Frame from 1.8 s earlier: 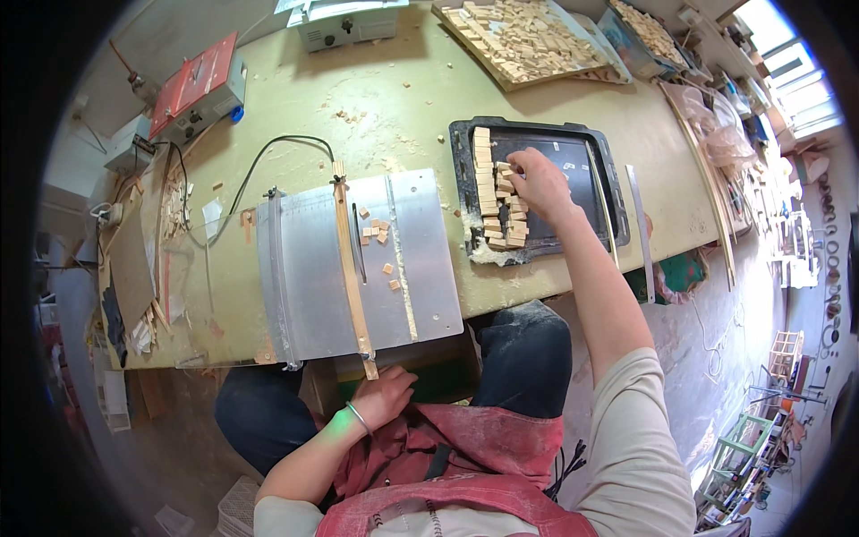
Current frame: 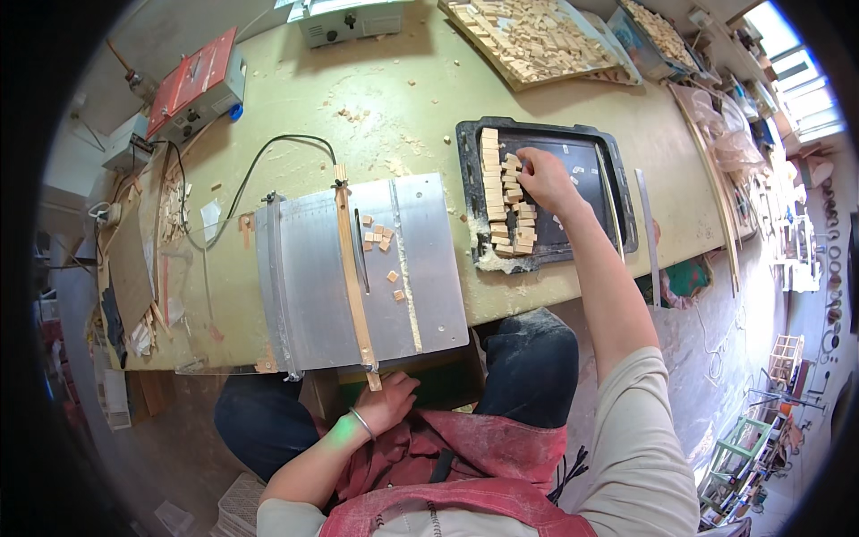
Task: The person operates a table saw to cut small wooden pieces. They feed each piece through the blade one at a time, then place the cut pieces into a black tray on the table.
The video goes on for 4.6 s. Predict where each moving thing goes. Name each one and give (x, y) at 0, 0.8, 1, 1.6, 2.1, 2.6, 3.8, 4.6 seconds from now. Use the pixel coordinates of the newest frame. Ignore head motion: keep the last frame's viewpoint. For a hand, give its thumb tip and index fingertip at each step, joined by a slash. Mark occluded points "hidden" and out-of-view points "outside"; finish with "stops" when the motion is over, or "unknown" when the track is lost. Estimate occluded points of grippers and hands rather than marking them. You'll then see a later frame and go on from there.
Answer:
row of small wooden blocks: (511, 172) (509, 173) (509, 171) (513, 164) (506, 153) (509, 156) (403, 309) (382, 311)
right hand: (524, 172)/(518, 158) (515, 176)/(513, 161) (512, 180)/(511, 164) (516, 177)/(522, 155) (533, 166)/(524, 147) (514, 170)/(514, 153) (406, 323)/(402, 290) (407, 319)/(400, 296)

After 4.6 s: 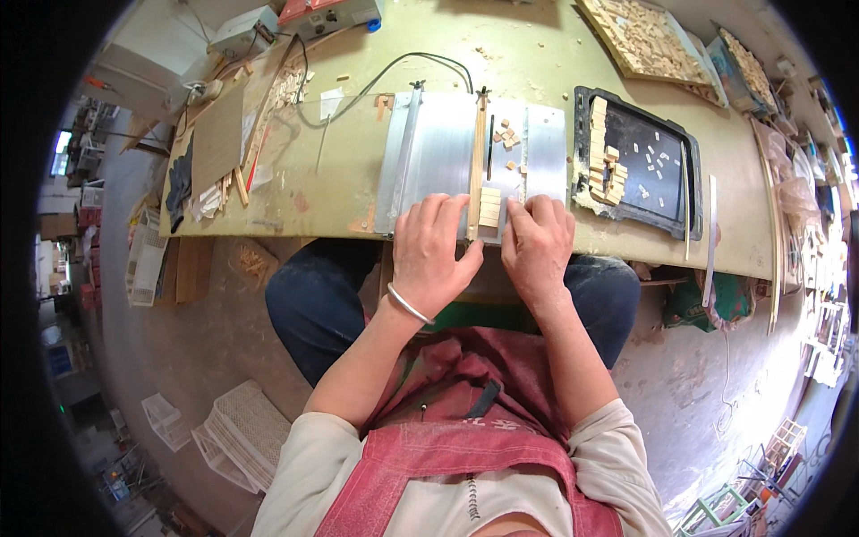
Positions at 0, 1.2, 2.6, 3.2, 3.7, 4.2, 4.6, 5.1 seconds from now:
row of small wooden blocks: (490, 207) (490, 207) (489, 207) (490, 196) (491, 186) (492, 173) (494, 162) (495, 149)
left hand: (473, 241)/(467, 199) (476, 229)/(469, 202) (478, 238)/(486, 213) (474, 212)/(477, 183) (476, 199)/(478, 169) (478, 187)/(480, 157) (479, 176)/(481, 147) (481, 167)/(481, 139)
right hand: (508, 223)/(509, 199) (511, 232)/(512, 213) (506, 228)/(503, 192) (504, 215)/(503, 185) (504, 205)/(501, 174) (506, 194)/(502, 163) (507, 182)/(502, 154) (508, 169)/(502, 140)

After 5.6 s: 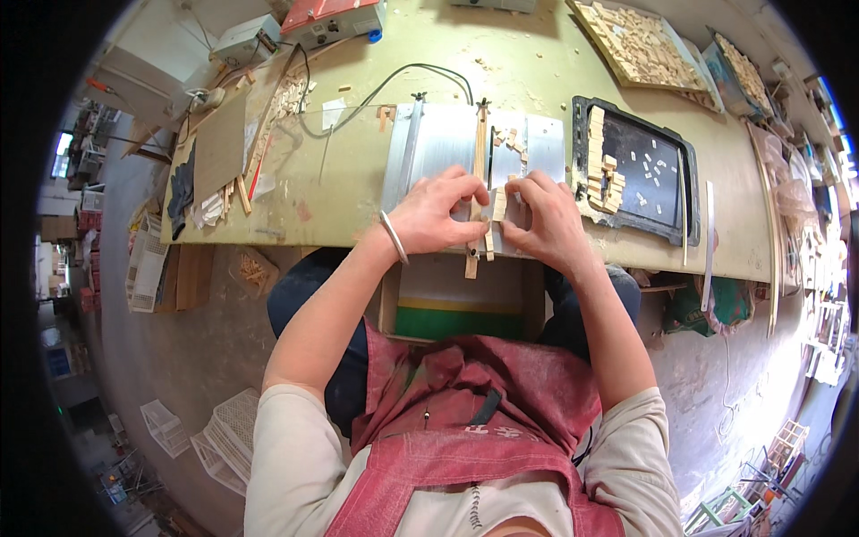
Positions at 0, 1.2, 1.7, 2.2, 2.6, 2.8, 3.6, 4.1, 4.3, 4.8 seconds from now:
row of small wooden blocks: (499, 205) (487, 210) (487, 204) (488, 195) (488, 187) (490, 181) (491, 167) (491, 160) (487, 171) (487, 293)
left hand: (475, 233)/(479, 211) (479, 228)/(477, 195) (479, 221)/(476, 191) (478, 211)/(476, 181) (478, 203)/(478, 172) (478, 199)/(477, 167) (479, 186)/(478, 156) (479, 179)/(478, 149) (477, 187)/(478, 157) (474, 260)/(472, 257)
right hand: (509, 222)/(513, 194) (496, 233)/(496, 214) (498, 225)/(499, 218) (498, 213)/(500, 210) (499, 205)/(499, 206) (499, 199)/(499, 200) (499, 187)/(499, 188) (501, 180)/(501, 181) (515, 183)/(516, 183) (639, 209)/(639, 207)

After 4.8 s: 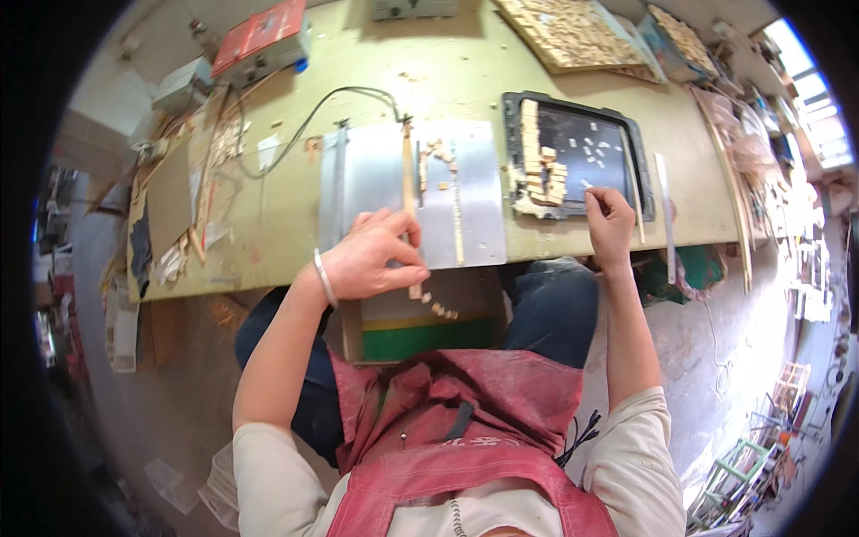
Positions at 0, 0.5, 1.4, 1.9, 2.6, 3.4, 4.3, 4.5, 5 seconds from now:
row of small wooden blocks: (554, 169) (554, 169) (550, 157) (558, 155) (558, 152) (558, 154) (565, 152) (528, 185) (430, 235)
left hand: (420, 278)/(418, 274) (372, 273)/(378, 239) (339, 289)/(338, 260) (335, 289)/(336, 260) (336, 285)/(337, 258) (340, 284)/(341, 258) (341, 285)/(344, 258) (357, 280)/(361, 250) (420, 269)/(408, 223)
right hand: (586, 196)/(586, 194) (559, 164)/(562, 154) (549, 166)/(554, 153) (567, 160)/(570, 145) (564, 169)/(562, 169) (556, 164)/(563, 151) (560, 159)/(573, 145) (527, 195)/(532, 175) (458, 249)/(455, 209)

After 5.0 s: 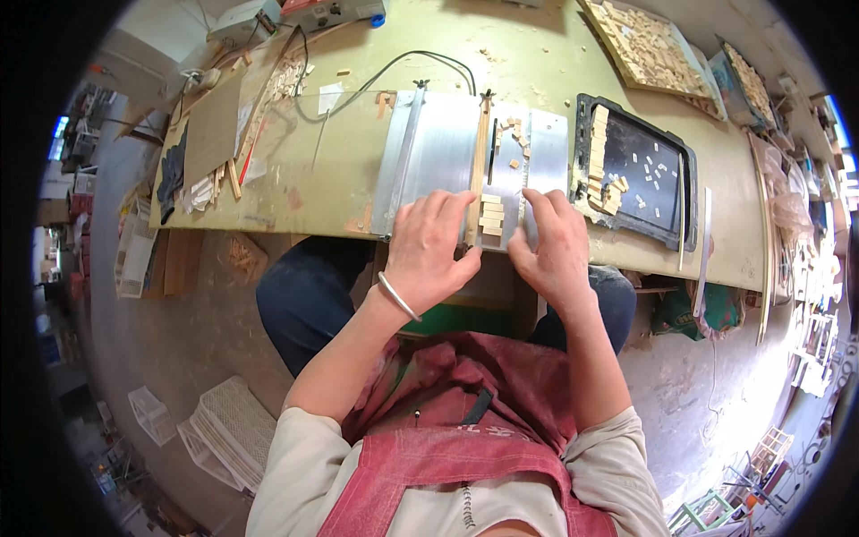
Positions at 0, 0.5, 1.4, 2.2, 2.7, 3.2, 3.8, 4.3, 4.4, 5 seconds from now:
row of small wooden blocks: (491, 215) (490, 216) (492, 215) (488, 212) (489, 211) (488, 211) (490, 199) (492, 184) (493, 181) (496, 161)
left hand: (473, 247)/(473, 197) (479, 234)/(483, 200) (476, 232)/(482, 197) (467, 224)/(465, 195) (471, 228)/(479, 193) (471, 227)/(478, 194) (475, 211)/(478, 180) (480, 198)/(479, 168) (480, 195)/(479, 166) (483, 173)/(481, 147)
right hand: (514, 234)/(520, 195) (501, 234)/(504, 206) (509, 235)/(503, 209) (503, 232)/(499, 213) (503, 232)/(503, 211) (505, 230)/(503, 215) (500, 216)/(499, 199) (503, 201)/(502, 184) (503, 199)/(503, 182) (506, 178)/(505, 162)

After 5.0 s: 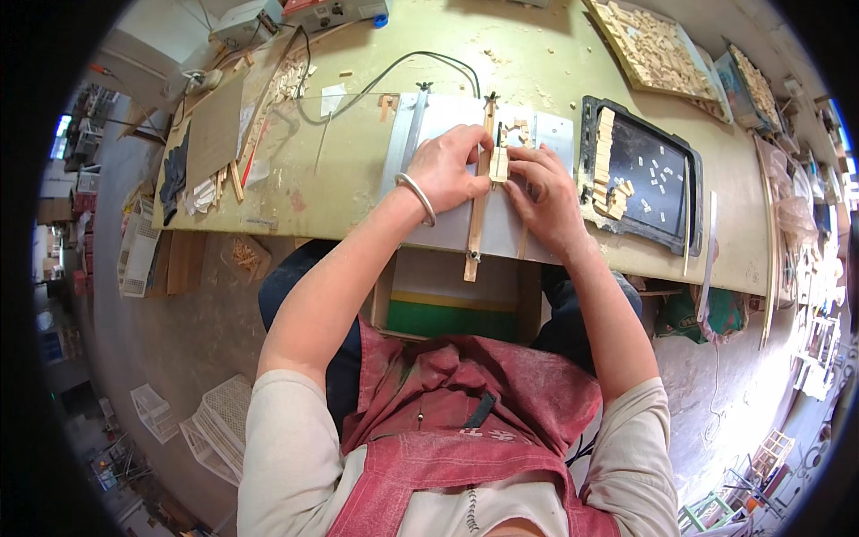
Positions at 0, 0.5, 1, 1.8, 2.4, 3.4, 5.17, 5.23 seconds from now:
row of small wooden blocks: (499, 165) (497, 177) (500, 200) (489, 209) (491, 198) (495, 168) (492, 206) (492, 206)
left hand: (486, 177)/(484, 150) (480, 199)/(480, 169) (469, 227)/(483, 216) (480, 224)/(481, 192) (482, 214)/(481, 180) (483, 187)/(482, 155) (459, 215)/(479, 199) (455, 208)/(474, 194)
right hand: (510, 182)/(508, 167) (509, 194)/(509, 179) (508, 218)/(508, 202) (502, 231)/(500, 211) (502, 220)/(502, 212) (504, 191)/(505, 190) (512, 224)/(508, 204) (512, 223)/(508, 202)

